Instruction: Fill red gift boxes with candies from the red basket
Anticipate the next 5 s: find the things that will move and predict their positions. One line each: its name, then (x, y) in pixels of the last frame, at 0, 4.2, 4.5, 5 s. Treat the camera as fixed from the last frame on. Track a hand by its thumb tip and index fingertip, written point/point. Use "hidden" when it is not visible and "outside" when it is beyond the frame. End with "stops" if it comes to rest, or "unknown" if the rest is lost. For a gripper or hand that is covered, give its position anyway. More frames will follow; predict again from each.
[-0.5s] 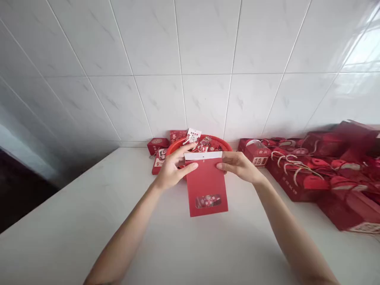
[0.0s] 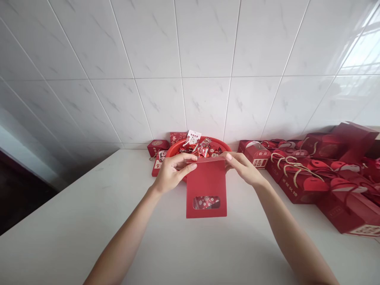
red gift pouch with wedding couple picture: (159, 163) (172, 150) (196, 174) (205, 196)
left hand: (196, 165)/(197, 161) (168, 143)/(173, 142) (187, 146)/(190, 155) (201, 170)/(198, 179)
right hand: (222, 156)/(219, 167) (214, 175)/(213, 155) (217, 159)/(215, 163) (216, 160)/(217, 176)

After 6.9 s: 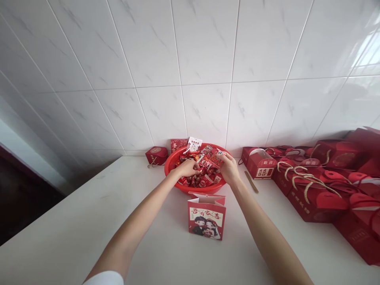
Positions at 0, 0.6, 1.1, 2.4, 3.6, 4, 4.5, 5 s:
red gift pouch with wedding couple picture: (206, 219) (206, 219) (206, 219) (206, 219) (206, 219) (206, 219) (206, 219) (205, 207)
handful of red wrapped candies: (218, 158) (213, 158) (221, 157) (221, 155) (227, 153) (216, 160) (227, 161) (216, 177)
left hand: (201, 173)/(198, 172) (207, 156)/(208, 156) (210, 172)/(211, 174) (216, 158)/(211, 161) (208, 148)/(207, 146) (210, 161)/(207, 156) (201, 187)/(198, 192) (205, 198)/(206, 182)
right hand: (216, 154)/(218, 154) (215, 153)/(215, 152) (223, 152)/(226, 151) (225, 151)/(226, 149) (225, 148)/(227, 144) (214, 156)/(217, 151) (222, 160)/(220, 151) (210, 178)/(208, 166)

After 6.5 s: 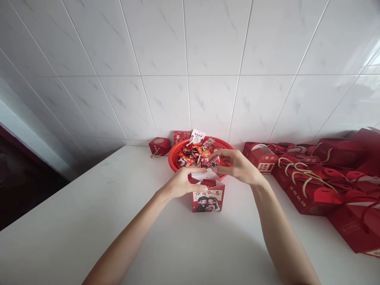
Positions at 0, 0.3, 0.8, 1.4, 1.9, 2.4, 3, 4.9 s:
red gift pouch with wedding couple picture: (208, 195) (208, 196) (208, 196) (207, 189) (204, 184) (206, 185) (209, 178) hidden
handful of red wrapped candies: (217, 164) (206, 179) hidden hidden hidden hidden hidden hidden
left hand: (209, 189)/(208, 172) (209, 192)/(209, 175) (208, 193)/(211, 171) (201, 179)/(206, 168) (196, 164)/(193, 148) (196, 166)/(197, 164) (192, 162)/(193, 150) (169, 149)/(172, 148)
right hand: (211, 170)/(207, 164) (210, 182)/(201, 179) (210, 179)/(207, 184) (220, 180)/(219, 167) (216, 168)/(206, 160) (214, 160)/(211, 163) (219, 158)/(217, 161) unknown

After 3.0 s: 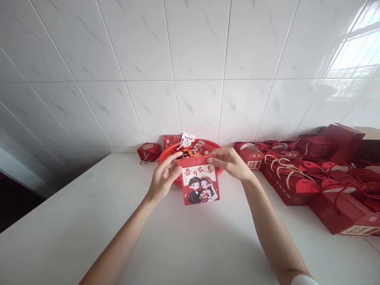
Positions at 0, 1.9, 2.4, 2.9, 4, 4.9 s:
small red gift box with rounded flaps: (149, 152) (149, 152) (147, 151) (139, 144) (203, 202) (206, 222)
left hand: (182, 166)/(183, 154) (158, 155)/(162, 153) (157, 155)/(160, 150) (129, 127)/(130, 132) (190, 200)/(198, 184) (188, 203)/(197, 188)

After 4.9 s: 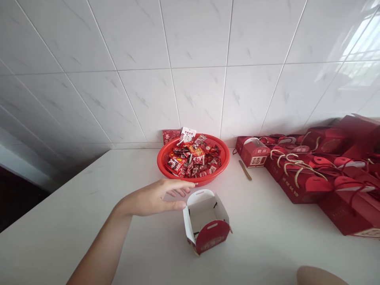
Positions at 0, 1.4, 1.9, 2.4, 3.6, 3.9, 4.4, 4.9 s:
handful of red wrapped candies: hidden hidden hidden hidden (221, 155) (216, 155) (230, 153) (234, 151)
left hand: (187, 206)/(198, 188) (188, 152)/(188, 154) unknown

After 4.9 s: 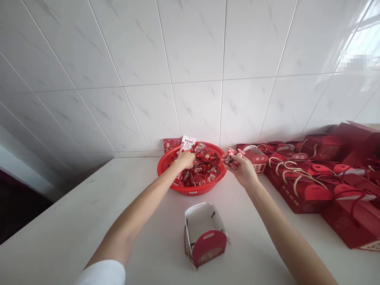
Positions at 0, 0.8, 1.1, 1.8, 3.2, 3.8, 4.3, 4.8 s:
small red gift box with rounded flaps: (205, 235) (205, 235) (205, 235) (205, 235) (205, 235) (205, 235) (205, 235) (205, 220)
handful of red wrapped candies: (231, 159) (228, 161) (228, 162) (225, 163) (230, 160) (214, 168) (205, 196) (202, 196)
left hand: (191, 169)/(194, 166) (207, 171)/(206, 169) (210, 170)/(208, 168) (196, 158)/(199, 155) (212, 160)/(209, 159) (203, 175)/(207, 165) (192, 217)/(195, 219) (184, 205)/(197, 200)
right hand: (229, 155)/(230, 153) (223, 157)/(225, 156) (222, 158)/(224, 156) (220, 159)/(221, 159) (225, 155)/(225, 155) (215, 166)/(213, 163) (204, 195)/(210, 198) (201, 196)/(205, 200)

